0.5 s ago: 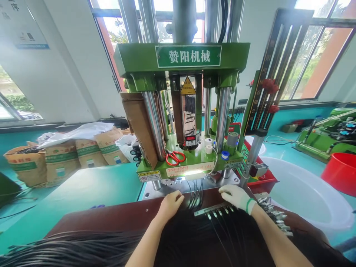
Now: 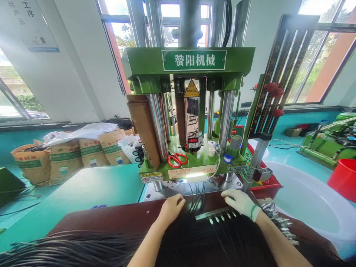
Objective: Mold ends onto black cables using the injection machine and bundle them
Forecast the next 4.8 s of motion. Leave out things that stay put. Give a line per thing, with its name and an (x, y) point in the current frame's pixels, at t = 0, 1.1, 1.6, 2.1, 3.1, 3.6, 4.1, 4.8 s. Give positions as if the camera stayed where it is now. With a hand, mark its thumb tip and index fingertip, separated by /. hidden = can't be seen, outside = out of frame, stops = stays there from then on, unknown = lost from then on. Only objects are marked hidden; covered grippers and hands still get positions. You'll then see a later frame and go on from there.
bunch of black cables: (197, 200) (197, 200) (197, 200) (197, 200) (197, 198) (196, 193) (208, 214) outside
metal connector holder bar: hidden hidden hidden (192, 177) hidden hidden (197, 177) (201, 184)
left hand: (183, 200)/(183, 205) (183, 201)/(184, 205) (183, 201)/(184, 205) (183, 201)/(183, 205) (196, 179)/(195, 178) (196, 175)/(195, 172) (213, 195)/(216, 199) (213, 264)/outside
right hand: (227, 198)/(222, 197) (224, 191)/(219, 190) unknown

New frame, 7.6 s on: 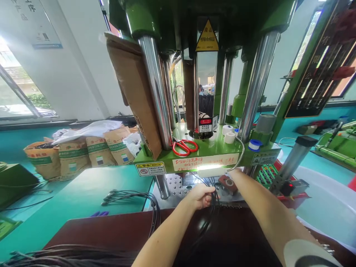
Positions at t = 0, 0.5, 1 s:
left hand: (215, 189)/(215, 193) (200, 177)/(200, 178) (190, 178)/(190, 176)

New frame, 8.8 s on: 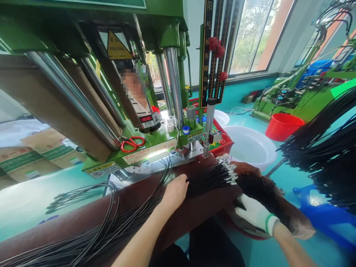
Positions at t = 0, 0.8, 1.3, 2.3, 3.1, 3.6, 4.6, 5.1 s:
bunch of black cables: (192, 182) (199, 180) (203, 180) (201, 178) (194, 227) (202, 227) (183, 228) (193, 231)
left hand: (187, 183)/(187, 183) (192, 187)/(192, 186) (186, 186)/(191, 183) (187, 183)/(191, 181) (196, 215)/(200, 220) (206, 201)/(209, 209) (184, 191)/(186, 196) (205, 194)/(203, 202)
right hand: (239, 208)/(235, 198) (219, 163)/(214, 158) (221, 167)/(216, 164) (215, 161)/(217, 156) (190, 215)/(177, 206) (178, 194)/(177, 203) (204, 186)/(204, 187) (208, 182)/(201, 180)

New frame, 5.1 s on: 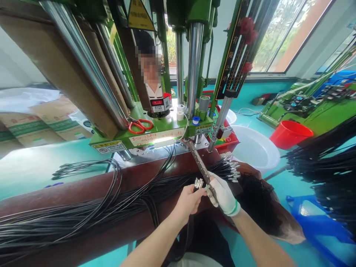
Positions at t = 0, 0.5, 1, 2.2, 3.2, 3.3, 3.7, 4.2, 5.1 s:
bunch of black cables: (191, 219) (189, 217) (191, 217) (189, 220) (186, 225) stops
metal connector holder bar: (201, 165) (200, 165) (197, 165) (194, 171) (188, 178) stops
left hand: (207, 186)/(204, 193) (197, 178)/(195, 184) (202, 181)/(198, 187) (188, 177)/(191, 184) (190, 182)/(184, 190) (190, 182)/(185, 190) (170, 180)/(175, 184) (183, 184)/(182, 189) (175, 181)/(181, 188)
right hand: (211, 176)/(203, 173) (209, 178)/(205, 170) (207, 179)/(202, 171) (206, 181)/(200, 173) (202, 187)/(196, 178) (202, 188)/(196, 179) (204, 185)/(198, 177) stops

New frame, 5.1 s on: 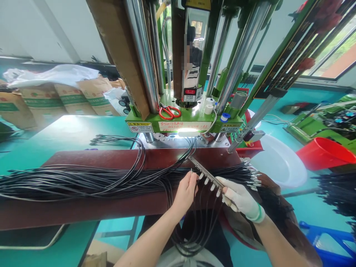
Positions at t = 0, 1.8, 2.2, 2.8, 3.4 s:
bunch of black cables: (201, 219) (203, 191) (204, 186) stops
metal connector holder bar: (208, 174) (200, 161) stops
right hand: (223, 186)/(216, 177) (210, 159)/(206, 159) (212, 155)/(207, 151) stops

